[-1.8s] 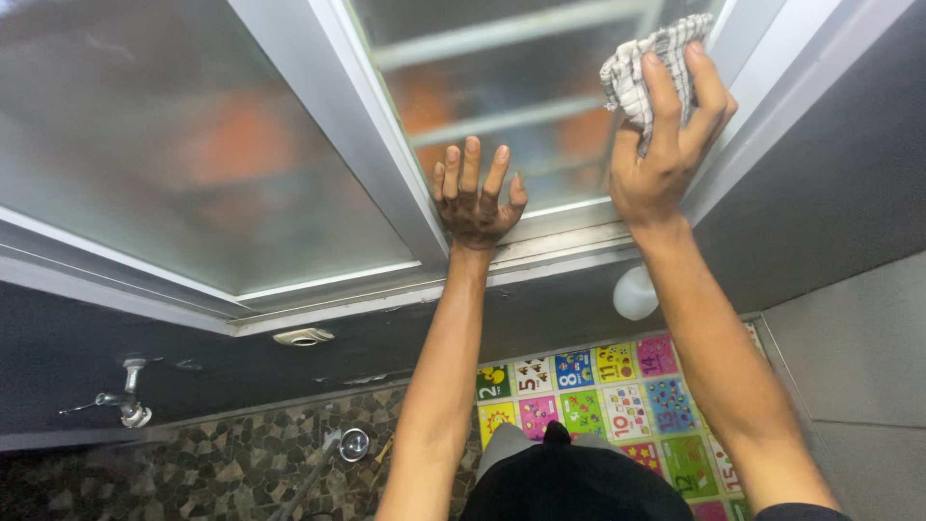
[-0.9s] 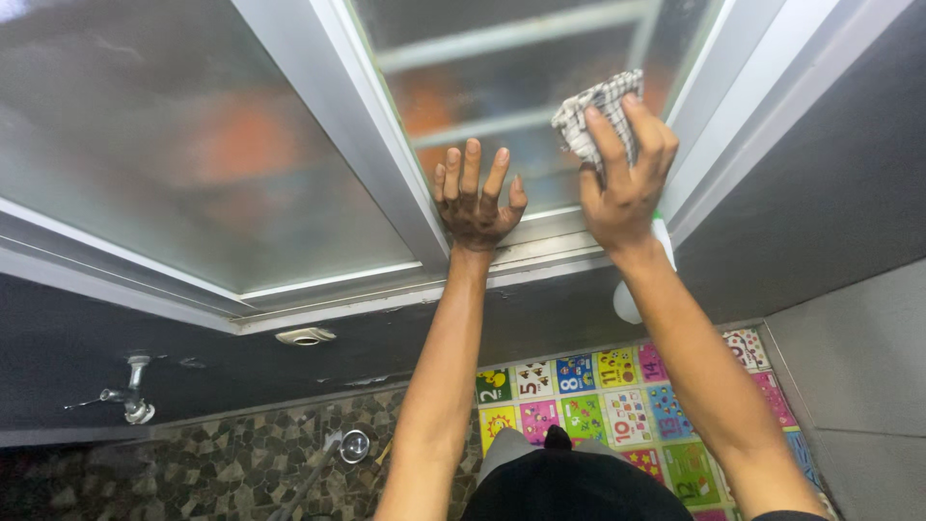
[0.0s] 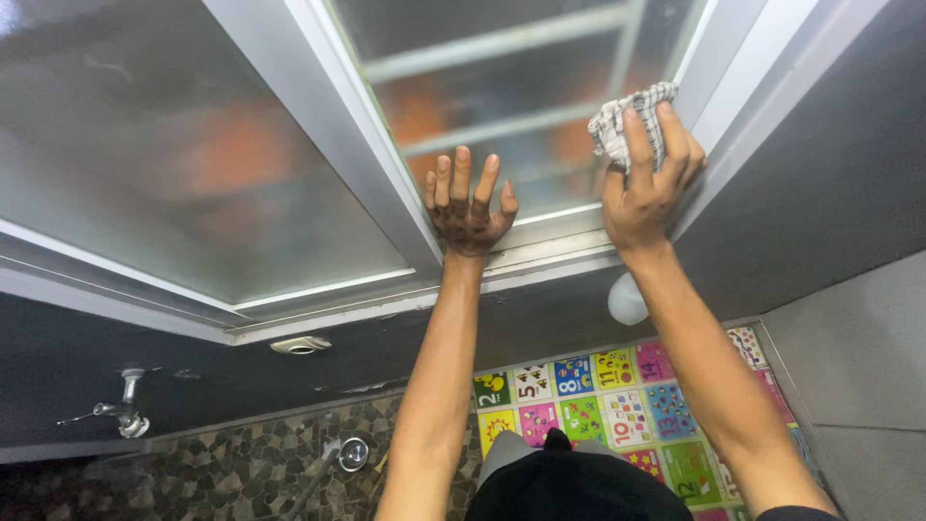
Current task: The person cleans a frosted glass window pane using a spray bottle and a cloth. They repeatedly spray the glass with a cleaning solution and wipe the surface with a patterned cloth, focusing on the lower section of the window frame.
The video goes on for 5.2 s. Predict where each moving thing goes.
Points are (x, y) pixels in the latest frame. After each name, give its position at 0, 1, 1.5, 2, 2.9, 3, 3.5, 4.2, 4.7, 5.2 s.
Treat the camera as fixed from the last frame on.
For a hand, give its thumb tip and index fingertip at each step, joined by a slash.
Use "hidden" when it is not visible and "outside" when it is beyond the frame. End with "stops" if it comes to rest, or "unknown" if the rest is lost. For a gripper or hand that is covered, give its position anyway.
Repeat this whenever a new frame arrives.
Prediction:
black and white checkered cloth: (631, 124) (571, 119) (612, 108) (622, 107) (573, 143) (592, 136) (577, 138) (606, 162) (591, 151) (579, 146)
left hand: (507, 181)/(497, 158) (507, 181)/(495, 157) (505, 182)/(493, 159) (504, 182)/(492, 160) (501, 183)/(488, 159) (500, 183)/(487, 161) (500, 183)/(487, 160) (502, 182)/(491, 160) (515, 214)/(505, 186) (451, 246)/(432, 232)
right hand: (625, 156)/(630, 112) (577, 151)/(559, 129) (605, 152)/(606, 111) (611, 147)/(617, 102) (569, 168)/(563, 146) (582, 154)/(582, 137) (573, 167)/(568, 138) (596, 186)/(601, 158) (577, 189)/(592, 143) (568, 175)/(579, 137)

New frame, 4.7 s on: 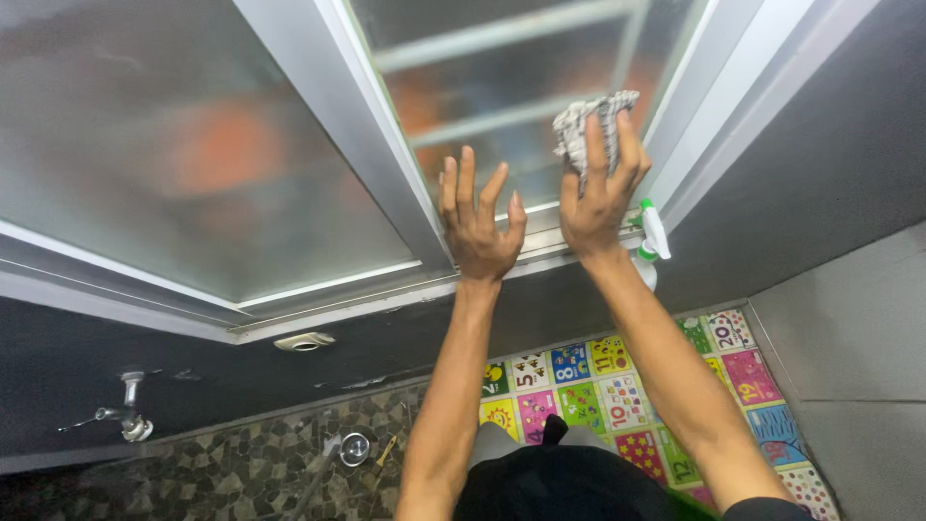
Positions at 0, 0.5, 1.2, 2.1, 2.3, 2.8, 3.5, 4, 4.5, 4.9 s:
black and white checkered cloth: (592, 130) (579, 125) (555, 143) (529, 183) (544, 168) (516, 190) (495, 188) (454, 198) (466, 166) (470, 199)
left hand: (513, 199)/(503, 170) (449, 234)/(428, 220) (448, 236)/(446, 219) (454, 233)/(451, 216) (456, 233)/(451, 216) (446, 229)/(445, 219) (433, 235)/(427, 216) (429, 231)/(424, 212) (439, 232)/(421, 213) (444, 237)/(422, 218)
right hand: (577, 171)/(593, 122) (568, 156)/(581, 116) (542, 176)/(558, 142) (521, 214)/(529, 178) (539, 200)/(546, 165) (506, 220)/(515, 184) (501, 218)/(491, 185) (460, 222)/(446, 204) (465, 202)/(455, 174) (469, 220)/(456, 201)

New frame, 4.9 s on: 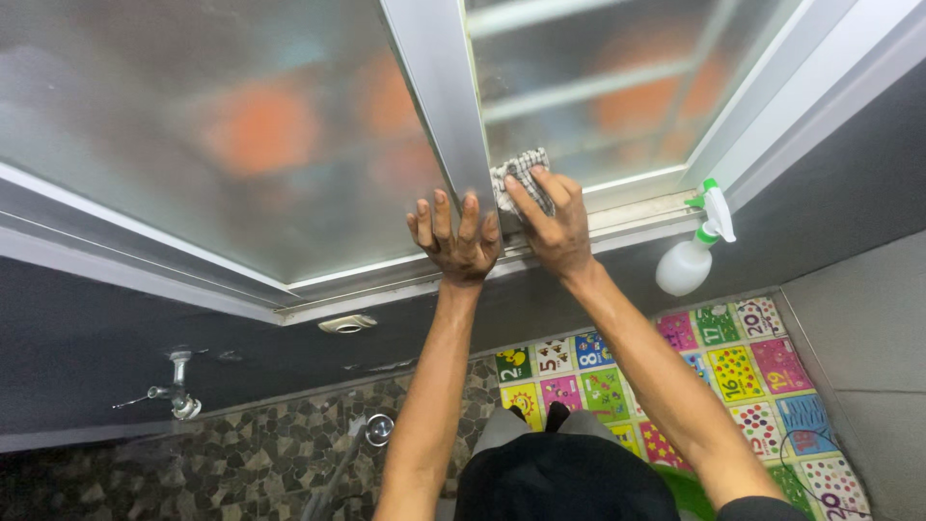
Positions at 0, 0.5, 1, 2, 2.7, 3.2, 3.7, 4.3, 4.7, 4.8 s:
black and white checkered cloth: (521, 178) (522, 193) (524, 167) (559, 153) (548, 140) (512, 190) (513, 197) (531, 196) (573, 186) (575, 184)
right hand: (517, 200)/(508, 180) (526, 218)/(512, 206) (509, 210)/(520, 178) (550, 176)/(548, 161) (533, 164)/(537, 148) (518, 216)/(504, 202) (512, 226)/(504, 209) (533, 225)/(522, 204) (571, 209)/(564, 191) (572, 210)/(565, 188)

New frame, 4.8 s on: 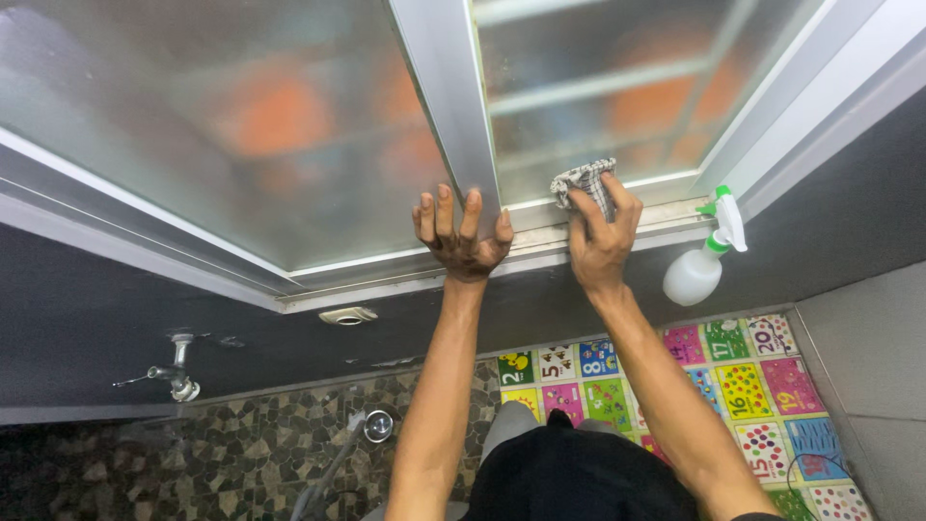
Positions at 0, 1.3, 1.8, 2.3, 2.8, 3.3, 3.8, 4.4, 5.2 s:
black and white checkered cloth: (584, 185) (581, 164) (573, 180) (581, 176) (593, 146) (601, 145) (575, 168) (545, 181) (568, 159)
right hand: (579, 212)/(573, 190) (572, 190)/(573, 174) (576, 207)/(567, 190) (575, 197)/(572, 184) (593, 180)/(585, 163) (595, 171)/(590, 157) (581, 193)/(566, 179) (552, 208)/(536, 193) (561, 185)/(557, 170)

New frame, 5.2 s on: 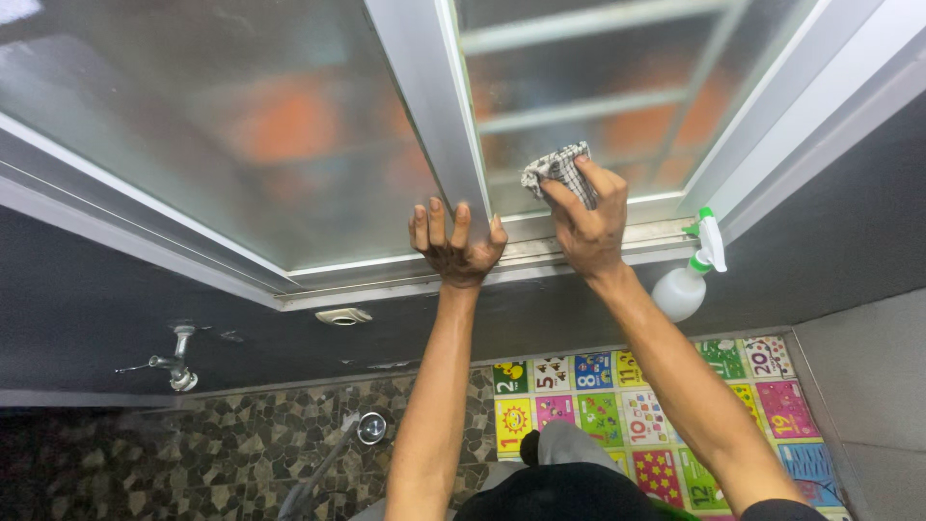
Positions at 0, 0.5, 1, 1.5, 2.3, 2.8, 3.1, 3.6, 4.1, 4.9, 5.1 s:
black and white checkered cloth: (558, 171) (539, 194) (514, 190) (540, 130) (512, 166) (532, 159) (513, 194) (526, 170) (542, 181) (531, 167) (523, 186)
left hand: (495, 219)/(464, 206) (496, 220)/(463, 206) (481, 229)/(460, 205) (475, 229)/(460, 206) (475, 228)/(464, 206) stops
right hand: (552, 196)/(547, 181) (543, 216)/(530, 205) (516, 212)/(500, 201) (530, 159)/(529, 140) (511, 192)/(498, 179) (524, 185)/(521, 170) (515, 215)/(501, 204) (526, 198)/(515, 184) (539, 201)/(532, 190) (527, 194)/(521, 180) (528, 210)/(514, 197)

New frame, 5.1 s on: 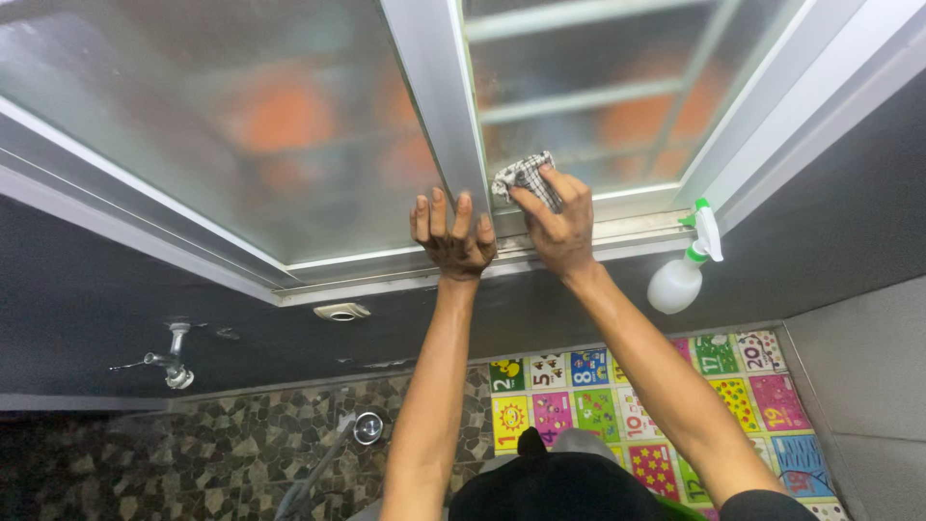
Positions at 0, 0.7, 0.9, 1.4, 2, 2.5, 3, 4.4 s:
black and white checkered cloth: (524, 178) (526, 186) (541, 181) (522, 182) (521, 174) (519, 155) (530, 170) (526, 163)
right hand: (529, 201)/(515, 189) (531, 207)/(517, 197) (544, 204)/(532, 190) (527, 203)/(512, 193) (521, 197)/(510, 188) (519, 186)/(510, 171) (529, 193)/(520, 182) (520, 185)/(517, 175)

